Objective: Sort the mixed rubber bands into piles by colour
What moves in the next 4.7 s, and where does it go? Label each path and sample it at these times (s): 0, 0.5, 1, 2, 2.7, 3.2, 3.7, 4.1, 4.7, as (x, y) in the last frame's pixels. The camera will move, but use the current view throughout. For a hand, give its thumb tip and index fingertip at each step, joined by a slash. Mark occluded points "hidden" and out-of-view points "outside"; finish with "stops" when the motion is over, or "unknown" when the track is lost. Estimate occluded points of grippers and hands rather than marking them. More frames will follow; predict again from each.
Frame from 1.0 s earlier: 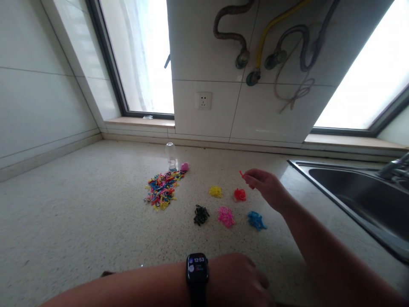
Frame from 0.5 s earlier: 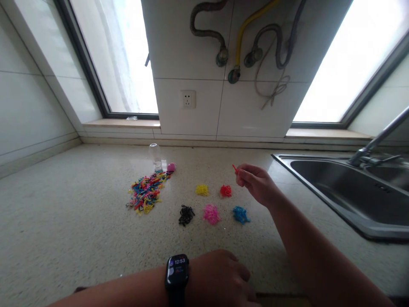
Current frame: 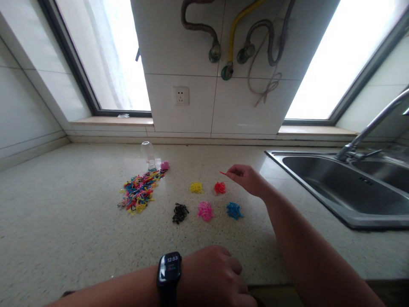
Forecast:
red rubber band: (224, 173) (226, 188) (226, 189) hidden hidden hidden hidden hidden hidden
blue rubber band: hidden hidden hidden hidden hidden hidden hidden (155, 164) (194, 164)
left hand: (245, 305)/(239, 302) (246, 306)/(239, 301) (246, 305)/(240, 301) (240, 291)/(243, 287) (150, 170)/(147, 167) (148, 172)/(145, 170) (152, 168)/(149, 166) (154, 164)/(152, 164) (191, 164)/(189, 170)
right hand: (228, 174)/(228, 177) (231, 187)/(232, 190) (229, 190)/(231, 194) (233, 185)/(230, 189) stops

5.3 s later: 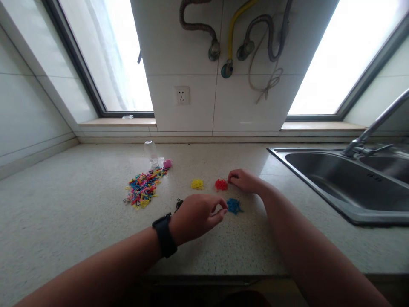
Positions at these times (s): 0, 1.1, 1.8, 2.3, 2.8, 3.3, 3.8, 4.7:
left hand: (226, 212)/(226, 211) (226, 232)/(231, 219) (226, 235)/(226, 226) (249, 285)/(242, 267) (246, 283)/(242, 271) (245, 287)/(246, 269) (246, 284)/(242, 270) (246, 278)/(240, 269)
right hand: (231, 180)/(228, 183) (231, 180)/(228, 184) (231, 180)/(228, 184) (225, 175)/(222, 176) (167, 182)/(166, 181) (162, 180)/(163, 180) (160, 181)/(163, 180) (204, 182)/(205, 186)

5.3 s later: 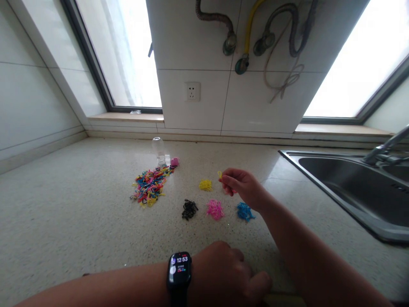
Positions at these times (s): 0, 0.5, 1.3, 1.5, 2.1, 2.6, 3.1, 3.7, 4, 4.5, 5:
yellow rubber band: (219, 175) (218, 178) (211, 184) (211, 186) hidden hidden hidden hidden hidden hidden hidden
left hand: (262, 298)/(253, 284) (262, 299)/(253, 285) (263, 300)/(254, 287) (262, 301)/(254, 286) (262, 302)/(255, 287) (260, 300)/(254, 286) (213, 198)/(211, 195) (158, 171)/(156, 169) (157, 172)/(154, 169) (156, 172)/(154, 169) (166, 167)/(161, 167)
right hand: (220, 177)/(220, 183) (221, 175)/(220, 182) (214, 183)/(216, 185) (213, 186)/(214, 187) (226, 175)/(225, 176) (231, 172)/(229, 174) (229, 174)/(228, 176) stops

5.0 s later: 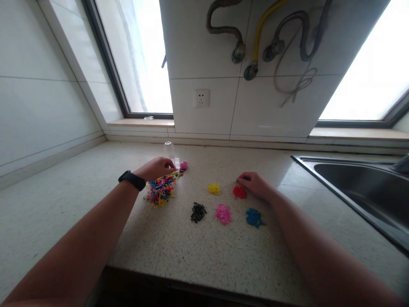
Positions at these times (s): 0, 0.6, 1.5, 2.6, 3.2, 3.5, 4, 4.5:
pink rubber band: (176, 171) (214, 186) (229, 199) (226, 206) hidden hidden hidden hidden
left hand: (176, 170)/(172, 171) (214, 190)/(212, 189) (229, 203)/(228, 197) (227, 207)/(227, 205) (239, 226)/(240, 224) outside/(266, 295) outside/(257, 304) outside/(253, 304)
right hand: (238, 180)/(237, 183) (238, 180)/(237, 182) (238, 181)/(236, 183) (238, 180)/(237, 183) (238, 180)/(237, 183) (238, 180)/(237, 183) (241, 175)/(239, 176) (210, 174)/(208, 173)

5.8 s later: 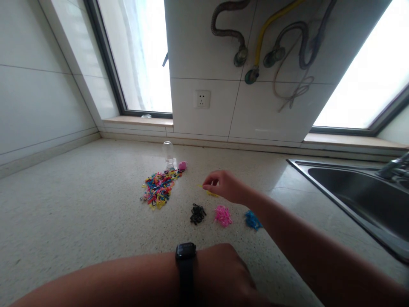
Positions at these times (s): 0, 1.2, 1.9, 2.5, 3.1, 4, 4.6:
yellow rubber band: (202, 187) (229, 174) (219, 188) hidden hidden hidden hidden
left hand: outside outside/(248, 306) outside outside/(247, 306) (212, 201)/(205, 203) (168, 188)/(169, 187) (200, 185)/(198, 184)
right hand: (204, 188)/(204, 189) (230, 176)/(229, 178) (223, 186)/(223, 188) (231, 180)/(229, 185) (236, 180)/(233, 183) stops

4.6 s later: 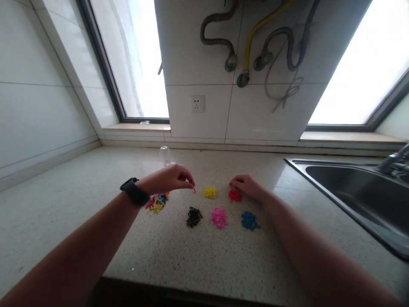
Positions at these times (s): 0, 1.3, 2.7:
red rubber band: (194, 189) (236, 189) hidden
left hand: (194, 188)/(194, 187) (237, 190)/(234, 191) outside

